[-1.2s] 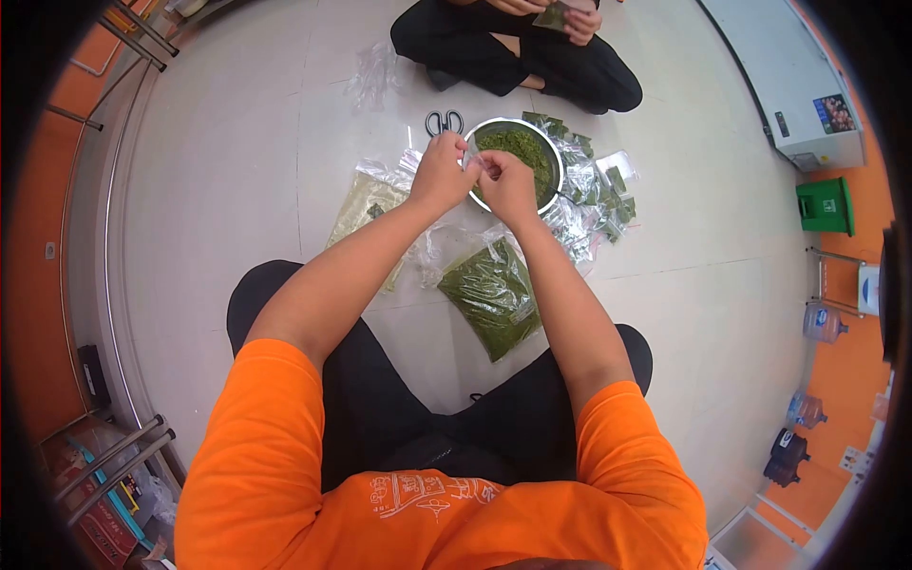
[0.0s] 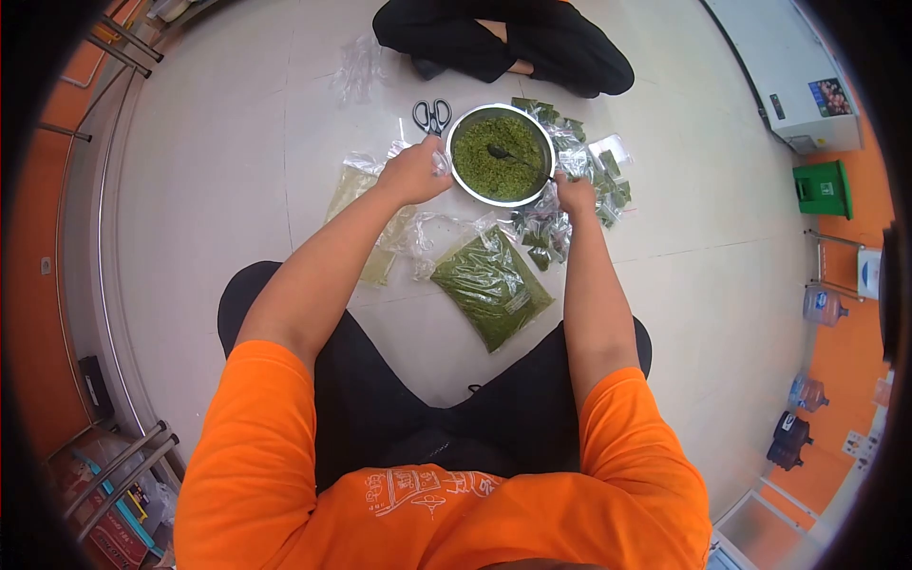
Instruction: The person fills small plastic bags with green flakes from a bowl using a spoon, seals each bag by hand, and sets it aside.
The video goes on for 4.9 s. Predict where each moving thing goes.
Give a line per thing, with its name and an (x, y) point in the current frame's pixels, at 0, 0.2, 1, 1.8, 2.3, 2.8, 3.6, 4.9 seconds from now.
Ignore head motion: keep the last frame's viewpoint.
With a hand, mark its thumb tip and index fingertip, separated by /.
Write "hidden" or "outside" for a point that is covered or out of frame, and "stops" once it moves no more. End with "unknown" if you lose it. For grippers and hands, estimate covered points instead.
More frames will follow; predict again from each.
black long-handled spoon: (530, 165) (532, 165) (540, 148) (520, 160) (547, 164) (549, 151) (532, 137) (534, 161)
small clear plastic bag: (442, 164) (447, 169) (444, 170) (451, 168) (476, 160) (488, 146) (481, 131) (472, 171)
left hand: (447, 179)/(437, 153) (453, 184)/(443, 160) (446, 184)/(437, 164) (454, 179)/(441, 159) (482, 173)/(472, 152) (498, 164)/(488, 139) (499, 140)/(483, 117) (480, 193)/(479, 155)
right hand: (559, 175)/(570, 182) (560, 170)/(558, 172) (547, 146)/(547, 149) (550, 170)/(546, 166) (576, 179)/(573, 174) (588, 161)/(581, 158) (567, 148)/(558, 142) (474, 172)/(476, 168)

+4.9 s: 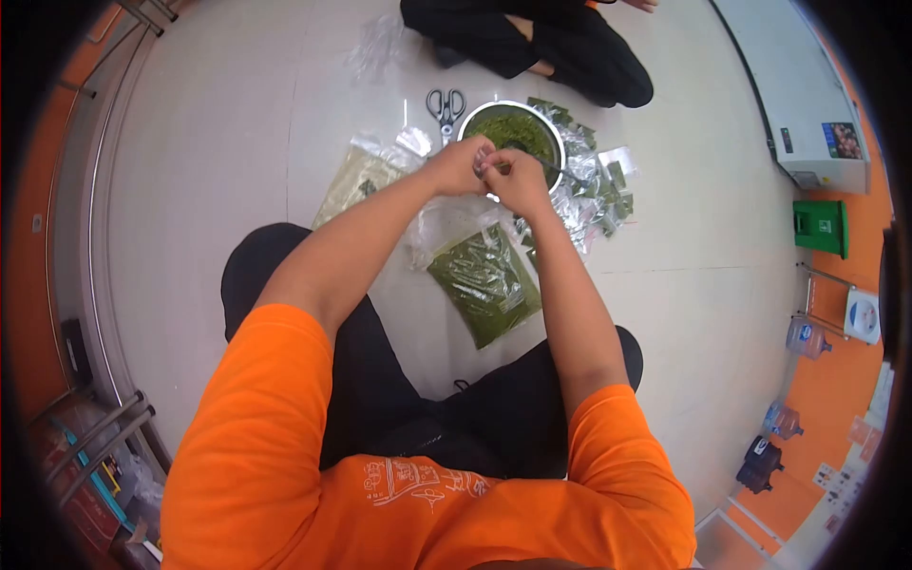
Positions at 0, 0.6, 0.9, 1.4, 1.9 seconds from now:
small clear plastic bag: (482, 165) (431, 202) stops
small clear plastic bag: hidden hidden (408, 143) (382, 154) (432, 152)
left hand: (489, 190)/(492, 151) (363, 163)/(352, 146) (341, 165)/(330, 149) (358, 165)/(349, 165) (428, 158)/(429, 156)
right hand: (487, 168)/(488, 164) (428, 151)/(430, 145) (413, 152)/(423, 145) (397, 165)/(407, 162) (439, 162)/(456, 138)

